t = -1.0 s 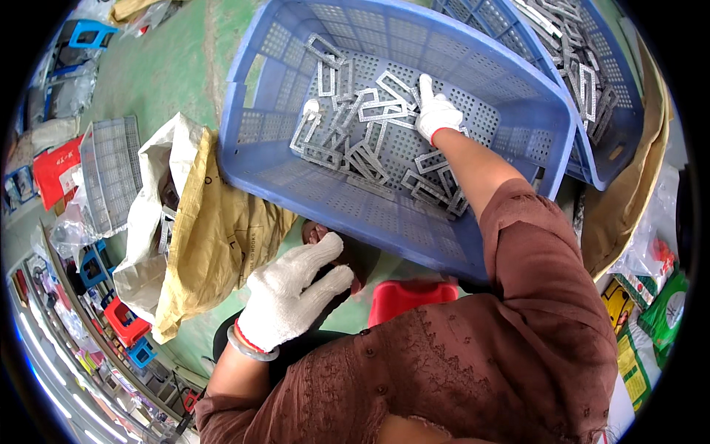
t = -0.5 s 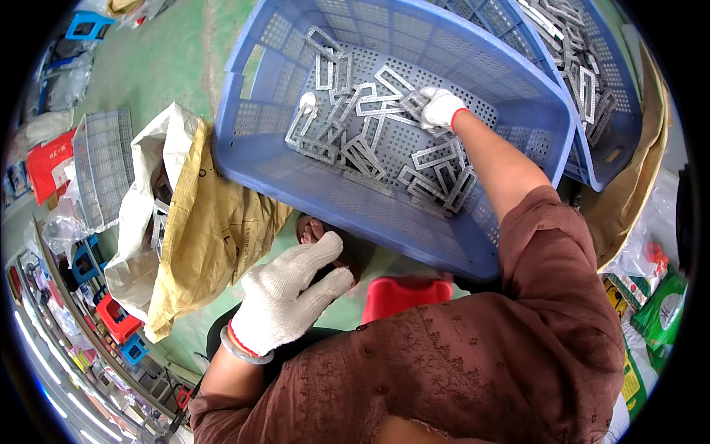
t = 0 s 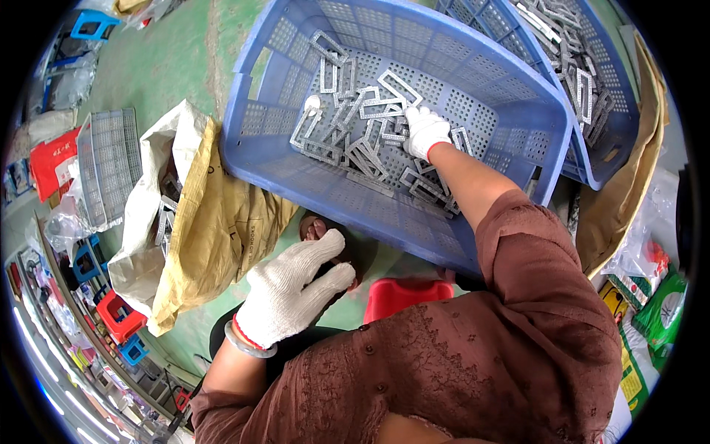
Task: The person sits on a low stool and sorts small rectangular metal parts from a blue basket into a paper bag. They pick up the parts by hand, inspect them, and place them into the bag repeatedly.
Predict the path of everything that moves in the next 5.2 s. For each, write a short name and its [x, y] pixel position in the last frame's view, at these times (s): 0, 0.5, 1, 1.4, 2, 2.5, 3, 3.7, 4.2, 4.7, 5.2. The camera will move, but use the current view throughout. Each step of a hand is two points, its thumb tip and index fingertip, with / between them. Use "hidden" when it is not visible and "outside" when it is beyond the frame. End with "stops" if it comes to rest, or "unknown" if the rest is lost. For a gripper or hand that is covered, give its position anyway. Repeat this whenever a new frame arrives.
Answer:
rectangular metal frame part: [382, 108] [382, 108] [384, 116] [378, 107] [450, 298] [357, 382] [439, 364] [427, 372] [414, 424] [328, 350] [111, 228]
bunch of metal frame parts: [402, 130] [400, 129] [397, 137] [415, 129] [469, 305] [546, 383] [556, 379] [543, 377] [525, 386] [500, 387] [498, 383]
left hand: [346, 272]/[337, 255] [342, 279]/[333, 253] [337, 295]/[330, 264] [293, 235]/[301, 203] [355, 373]/[366, 327] outside outside [353, 425]/outside outside [263, 413]/[276, 387] [101, 294]/[102, 268]
right hand: [409, 143]/[412, 114] [412, 140]/[414, 110] [409, 141]/[415, 124] [427, 153]/[422, 116] [460, 347]/[440, 280] [544, 425]/[510, 360] [553, 417]/[553, 359] [548, 409]/[534, 356] [521, 418]/[503, 373] [501, 427]/[450, 361] [501, 423]/[462, 346]

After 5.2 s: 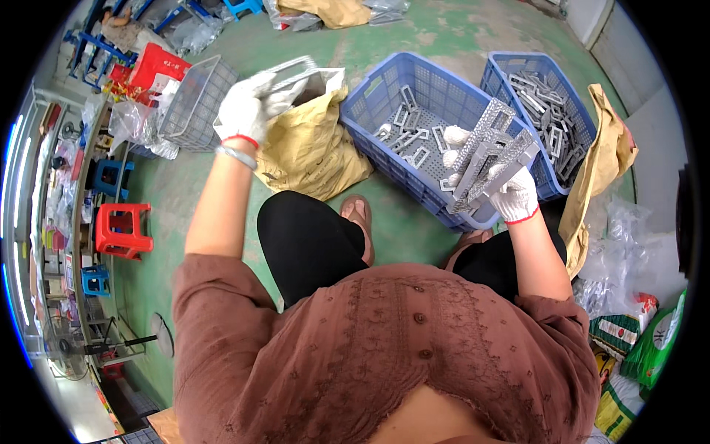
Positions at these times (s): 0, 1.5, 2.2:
left hand: [269, 80]/[275, 77] [474, 159]/[461, 143] [452, 142]/[452, 123]
right hand: [494, 167]/[460, 132] [490, 134]/[470, 123] [480, 140]/[472, 127]

